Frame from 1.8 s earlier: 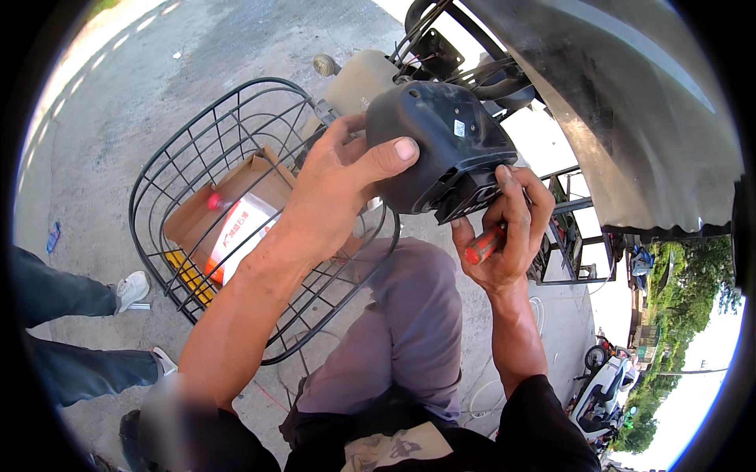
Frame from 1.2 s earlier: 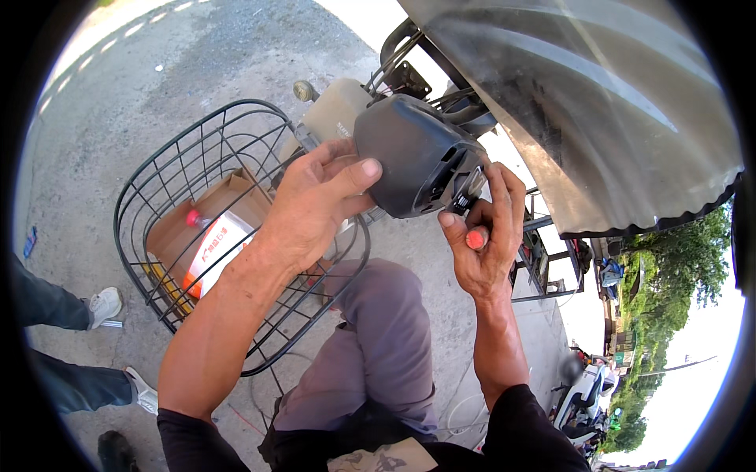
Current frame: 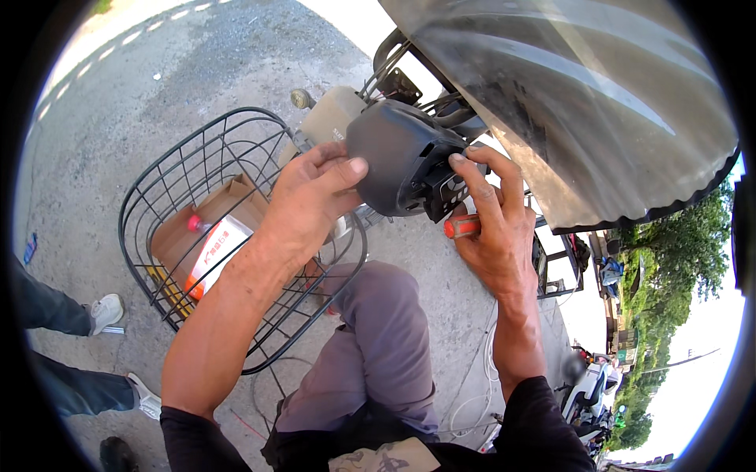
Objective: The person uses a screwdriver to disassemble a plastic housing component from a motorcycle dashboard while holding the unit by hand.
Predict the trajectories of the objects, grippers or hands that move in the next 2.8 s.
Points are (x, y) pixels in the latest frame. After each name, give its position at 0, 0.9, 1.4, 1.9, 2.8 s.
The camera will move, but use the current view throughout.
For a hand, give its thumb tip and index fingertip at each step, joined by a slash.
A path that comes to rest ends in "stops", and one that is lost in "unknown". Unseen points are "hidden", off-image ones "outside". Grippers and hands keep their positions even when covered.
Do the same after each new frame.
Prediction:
orange-handled screwdriver: (462, 227) (466, 203) (461, 208) (469, 206) (457, 215)
left hand: (363, 159)/(370, 148) (360, 158)/(363, 144) (355, 162)/(364, 146) (360, 164)/(365, 149) (378, 173)/(362, 151)
right hand: (470, 212)/(456, 164) (428, 197)/(488, 171) (445, 210)/(465, 154) (447, 211)/(467, 157) (446, 220)/(454, 173)

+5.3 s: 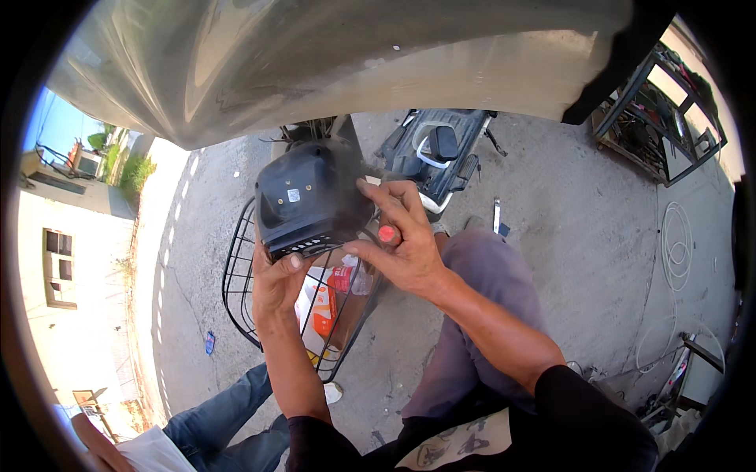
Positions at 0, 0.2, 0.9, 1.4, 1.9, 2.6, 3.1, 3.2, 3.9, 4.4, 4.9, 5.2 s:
black plastic dashboard housing: (312, 198) (310, 201) (310, 200) (310, 198) (308, 197) (307, 196) (328, 179) (330, 178) (323, 173) (323, 175) (329, 178) (331, 179)
orange-handled screwdriver: (389, 234) (383, 235) (384, 231) (388, 227) (386, 228) (390, 224) (420, 205) (426, 200) (404, 214) (413, 211) (403, 240) (399, 247)
left hand: (301, 258)/(293, 202) (283, 258)/(286, 203) (279, 250)/(283, 200) (271, 253)/(284, 201) (270, 251)/(279, 194) (257, 237)/(277, 190) (327, 250)/(273, 184) (330, 246)/(275, 184) (336, 240)/(283, 177) (336, 236)/(285, 175) (358, 244)/(287, 179) (360, 236)/(285, 179)
right hand: (350, 248)/(363, 180) (346, 254)/(363, 180) (343, 256)/(362, 182) (344, 253)/(363, 180) (336, 255)/(361, 182) (338, 249)/(365, 181) (381, 208)/(396, 157) (384, 209)/(407, 151) (385, 205)/(341, 162) (396, 196)/(347, 159) (394, 207)/(340, 194) (388, 213)/(338, 199)

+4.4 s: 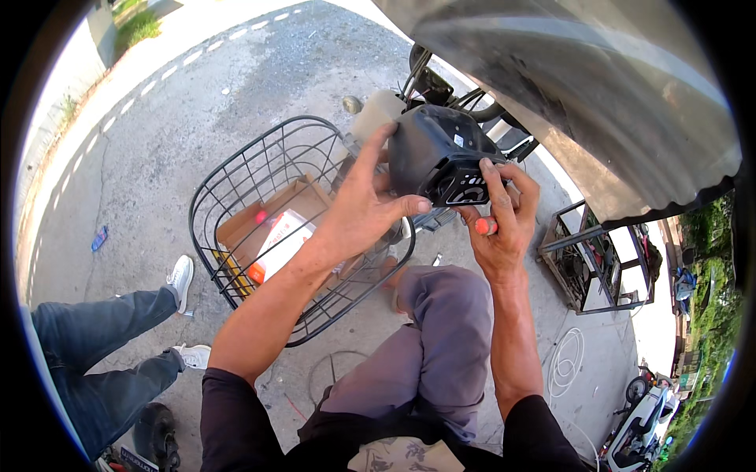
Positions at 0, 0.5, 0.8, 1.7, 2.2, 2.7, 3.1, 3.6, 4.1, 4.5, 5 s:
black plastic dashboard housing: (441, 156) (438, 160) (436, 162) (431, 167) (430, 169) (444, 166) (441, 160) (441, 155) (438, 144) stops
orange-handled screwdriver: (486, 225) (464, 241) (458, 245) hidden hidden hidden (540, 245) (484, 200) (474, 193) (484, 196) (472, 198)
small metal screw: hidden hidden hidden hidden hidden hidden (514, 227) (443, 194) (438, 190) (448, 190) (440, 194)
left hand: (436, 207)/(392, 127) (427, 224)/(388, 131) (424, 219)/(383, 129) (430, 215)/(364, 133) (427, 218)/(357, 135) (436, 219)/(378, 135) (435, 213)/(384, 134) (435, 213)/(413, 151) (435, 196)/(430, 188) (440, 212)/(422, 179) (444, 203)/(435, 190)
right hand: (461, 207)/(483, 162) (456, 214)/(455, 180) (449, 215)/(451, 182) (424, 234)/(426, 232) (410, 224)/(412, 223) (438, 223)/(441, 224) (512, 232)/(518, 230) (454, 203)/(461, 195) (445, 198)/(454, 194) (465, 196)/(464, 187) (444, 200)/(452, 191)

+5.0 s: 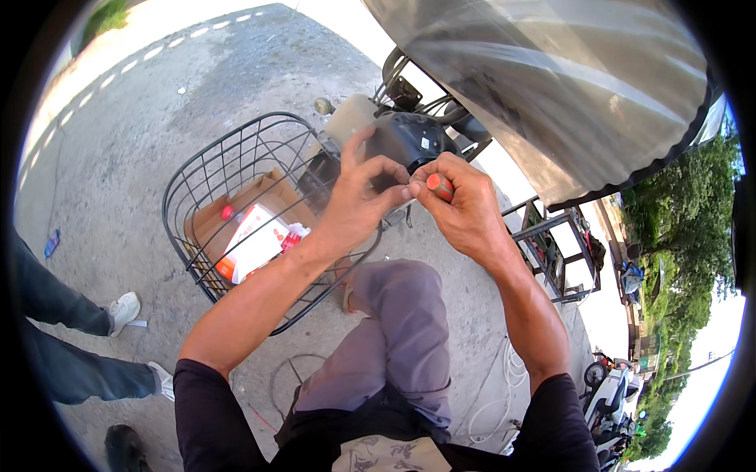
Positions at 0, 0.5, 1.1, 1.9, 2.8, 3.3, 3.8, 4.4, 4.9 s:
black plastic dashboard housing: (408, 144) (418, 154) (416, 152) (416, 152) (414, 151) (413, 146) (414, 148) (419, 154) (417, 156)
orange-handled screwdriver: (439, 185) (510, 186) (494, 179) (489, 178) (485, 173) (485, 177) (488, 174) (485, 215) (426, 205)
small metal screw: (411, 183) (405, 181) (405, 184) (405, 184) (404, 186) (405, 182) (403, 184) (399, 181) (383, 170)
left hand: (414, 191)/(406, 181) (405, 188)/(403, 184) (405, 189)/(403, 184) (403, 189)/(402, 184) (404, 189)/(403, 184) (402, 188)/(400, 183) (401, 189)/(398, 183) (393, 186)/(392, 179) (377, 176)/(377, 169)
right hand: (416, 187)/(422, 180) (527, 166)/(508, 166) (499, 173)/(500, 162) (493, 173)/(495, 161) (469, 174)/(495, 134) (456, 181)/(525, 118) (457, 178)/(458, 166) (474, 204)/(461, 201) (421, 194)/(404, 199)

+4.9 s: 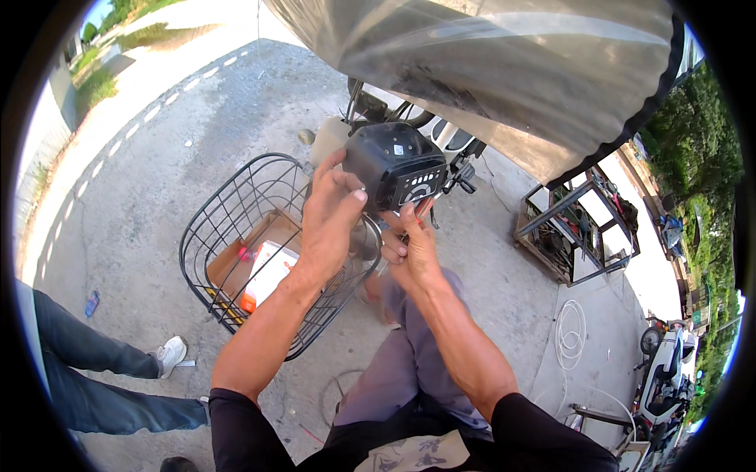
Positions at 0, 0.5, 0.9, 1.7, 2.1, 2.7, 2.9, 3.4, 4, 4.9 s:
orange-handled screwdriver: (418, 211) (418, 215) (412, 219) (408, 226) stops
left hand: (359, 196)/(357, 189) (348, 199)/(342, 192) (351, 205)/(347, 196) (361, 196)/(365, 184) (369, 204)/(374, 192) (374, 208)/(377, 194) (374, 209)/(376, 196) (369, 208)/(372, 196) (373, 207)/(377, 196) (372, 208)/(371, 199)
right hand: (409, 202)/(396, 210) (399, 208)/(398, 215) (396, 211)/(396, 217) (410, 202)/(396, 209) stops

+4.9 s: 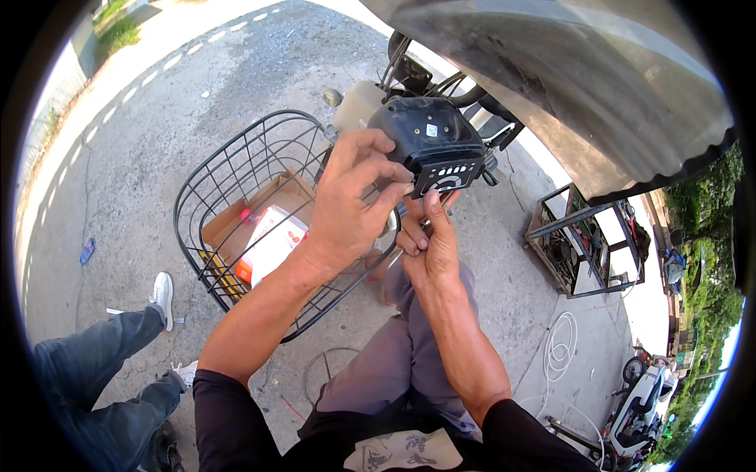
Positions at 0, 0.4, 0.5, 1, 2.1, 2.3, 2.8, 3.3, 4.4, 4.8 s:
black plastic dashboard housing: (429, 143) (430, 143) (428, 143) (426, 144) (420, 143) (418, 143) (413, 142) (415, 143) stops
orange-handled screwdriver: (431, 216) (443, 207) (445, 204) (441, 207) (476, 117) (459, 118) (448, 150) (458, 139) (457, 141) (462, 145)
left hand: (400, 187)/(401, 177) (417, 205)/(394, 154) (424, 205)/(388, 144) (422, 192)/(378, 127) (422, 191)/(382, 122) (427, 193)/(384, 122) (423, 191)/(383, 121) stops
right hand: (439, 191)/(419, 194) (437, 187)/(426, 196) (436, 187)/(426, 196) (438, 192)/(427, 195) (455, 129)/(486, 41) (442, 133)/(458, 51) (435, 162)/(434, 88) (443, 151)/(451, 75) (446, 150)/(440, 101) (469, 148)/(467, 124)

